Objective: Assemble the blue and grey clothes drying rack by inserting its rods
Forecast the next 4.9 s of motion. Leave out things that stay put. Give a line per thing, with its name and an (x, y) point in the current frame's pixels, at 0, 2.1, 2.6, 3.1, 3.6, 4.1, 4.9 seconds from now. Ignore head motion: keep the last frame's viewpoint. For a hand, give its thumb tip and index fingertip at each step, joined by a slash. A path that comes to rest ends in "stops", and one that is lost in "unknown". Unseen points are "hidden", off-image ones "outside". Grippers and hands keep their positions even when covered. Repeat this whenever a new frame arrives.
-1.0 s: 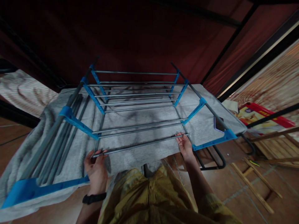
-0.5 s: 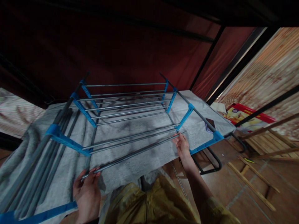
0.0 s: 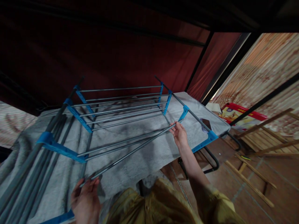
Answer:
grey metal rod: (138, 147) (135, 138) (130, 133) (134, 124) stops
right hand: (176, 122)/(176, 124) (179, 113)/(179, 114) (180, 114)/(180, 114) (179, 114)/(180, 114) (179, 113)/(179, 114) (179, 114)/(178, 114) (184, 119)/(189, 117)

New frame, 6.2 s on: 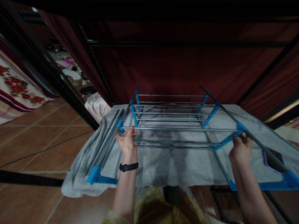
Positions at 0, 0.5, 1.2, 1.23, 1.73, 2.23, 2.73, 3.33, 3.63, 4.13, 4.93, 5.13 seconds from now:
left hand: (133, 127)/(123, 125) (132, 126)/(123, 127) (133, 126)/(123, 124) (133, 126)/(123, 124) (133, 126)/(122, 124) (132, 127)/(121, 124) (132, 127)/(122, 125) (132, 127)/(122, 125) (132, 127)/(121, 125) (135, 139)/(123, 134) (133, 155)/(120, 150) (132, 146)/(118, 142)
right hand: (232, 136)/(240, 132) (233, 136)/(240, 131) (235, 136)/(241, 127) (235, 136)/(241, 127) (235, 137)/(241, 127) (234, 136)/(241, 128) (234, 136)/(241, 129) (233, 136)/(240, 129) (233, 136)/(239, 129) (227, 146)/(232, 140) (223, 146)/(229, 142) (224, 144)/(230, 140)

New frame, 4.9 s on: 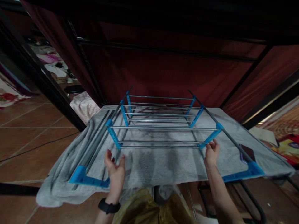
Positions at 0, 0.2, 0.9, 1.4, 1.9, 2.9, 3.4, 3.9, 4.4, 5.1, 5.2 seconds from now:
grey metal rod: (164, 128) (164, 128) (163, 128) (163, 128) (162, 125) (161, 122) stops
blue and grey drying rack: (162, 128) (162, 128) (160, 127) (161, 127) (160, 123) (160, 122) (159, 121) (160, 123) (160, 126) stops
left hand: (122, 155)/(108, 151) (121, 146)/(106, 143) unknown
right hand: (207, 145)/(212, 141) (208, 143)/(213, 139) (209, 137)/(211, 134) (211, 132)/(211, 134) (212, 130)/(213, 132) unknown

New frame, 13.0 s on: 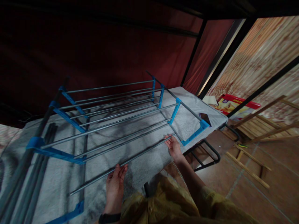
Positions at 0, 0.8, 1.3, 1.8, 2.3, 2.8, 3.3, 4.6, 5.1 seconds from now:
grey metal rod: (135, 156) (135, 156) (137, 156) (138, 156) (139, 156) (143, 154) (143, 156) (148, 153) (149, 153)
left hand: (120, 165)/(119, 169) (120, 164)/(120, 169) (121, 166)/(120, 171) (123, 166)/(124, 168) (110, 173)/(109, 177) (113, 172)/(112, 179) (102, 179)/(98, 180) (118, 183)/(114, 181) (121, 181)/(119, 178)
right hand: (171, 136)/(170, 136) (166, 139)/(167, 141) stops

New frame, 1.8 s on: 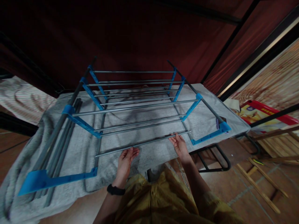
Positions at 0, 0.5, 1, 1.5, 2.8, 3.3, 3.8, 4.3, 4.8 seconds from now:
grey metal rod: (147, 142) (147, 143) (151, 142) (152, 143) (157, 142) (158, 142) (157, 142) (155, 141) (151, 144)
left hand: (132, 148)/(132, 150) (120, 151)/(119, 154) (123, 150)/(121, 156) (113, 154)/(110, 154) (127, 161)/(123, 158) (129, 160)/(127, 157) (125, 155)/(123, 155) (122, 156)/(120, 156) (127, 154)/(124, 153)
right hand: (176, 134)/(176, 135) (177, 134)/(177, 135) (176, 135)/(176, 135) (177, 134)/(177, 134) (176, 135)/(177, 134) (176, 135)/(177, 134) (175, 135)/(176, 135) (171, 137)/(172, 137) (169, 139)/(171, 140)

